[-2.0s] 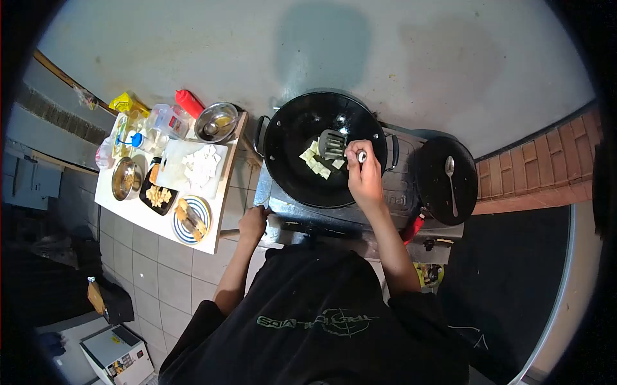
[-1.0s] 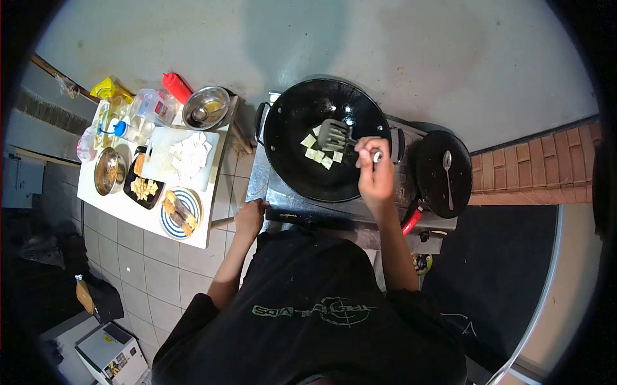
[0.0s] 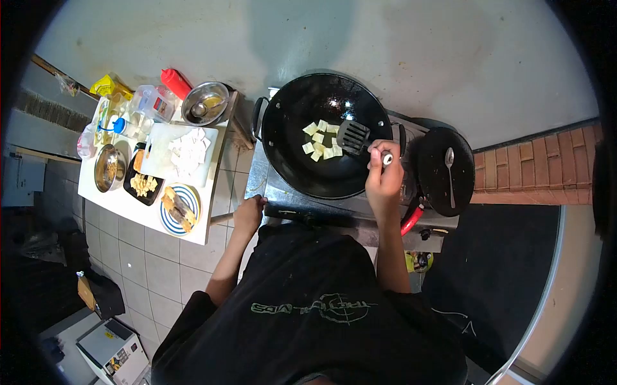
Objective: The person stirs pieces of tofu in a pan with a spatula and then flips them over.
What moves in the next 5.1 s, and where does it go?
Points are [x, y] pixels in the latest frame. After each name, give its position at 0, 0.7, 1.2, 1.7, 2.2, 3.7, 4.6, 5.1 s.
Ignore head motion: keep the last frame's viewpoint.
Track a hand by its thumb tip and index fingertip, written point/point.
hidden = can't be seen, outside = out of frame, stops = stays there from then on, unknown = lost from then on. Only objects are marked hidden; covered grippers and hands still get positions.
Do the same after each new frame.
slotted spatula with metal handle: [362, 142] [360, 138] [351, 128] [345, 127] [338, 137] [346, 137] [341, 134] [342, 124]
right hand: [373, 148]/[376, 148] [370, 152]/[374, 155] [359, 143]/[363, 144] [355, 139]/[359, 139] [353, 143]/[357, 145] [355, 153]/[361, 154] [355, 144]/[360, 144] [348, 140]/[354, 141]

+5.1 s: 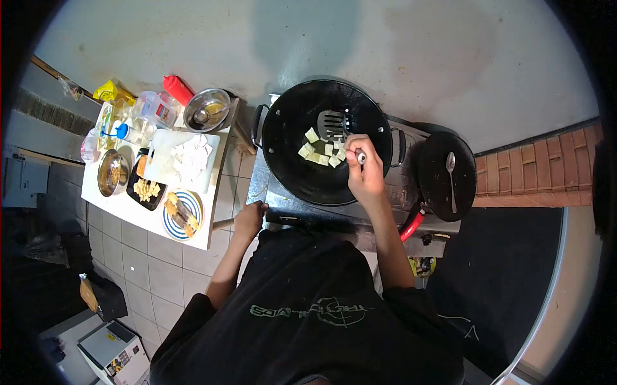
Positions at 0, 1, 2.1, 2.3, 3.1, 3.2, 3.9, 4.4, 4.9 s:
slotted spatula with metal handle: [340, 132] [341, 139] [346, 141] [349, 146] [338, 146] [339, 146] [337, 146] [350, 142] [355, 139]
right hand: [346, 148]/[352, 149] [345, 157]/[352, 155] [360, 157]/[364, 157] [361, 159]/[366, 159] [350, 158]/[355, 159] [350, 156]/[355, 157] [349, 155]/[354, 155] [359, 150]/[362, 152] [367, 148]/[370, 150]

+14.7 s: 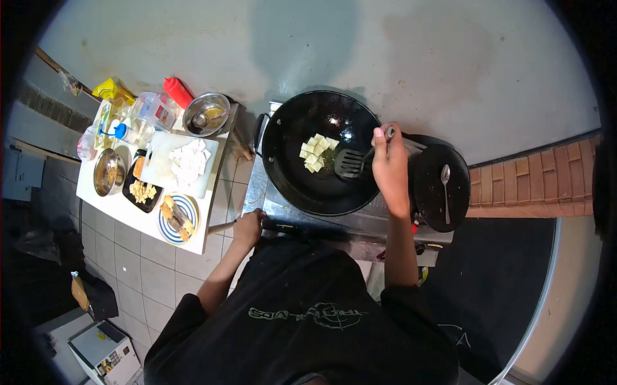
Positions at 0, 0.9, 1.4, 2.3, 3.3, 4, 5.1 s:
slotted spatula with metal handle: [362, 159] [359, 156] [350, 156] [351, 155] [351, 153] [356, 159] [356, 146]
right hand: [379, 127]/[379, 132] [379, 125]/[380, 129] [373, 126]/[374, 133] [365, 128]/[367, 134] [372, 127]/[373, 132] [369, 127]/[372, 132] [374, 125]/[375, 132]

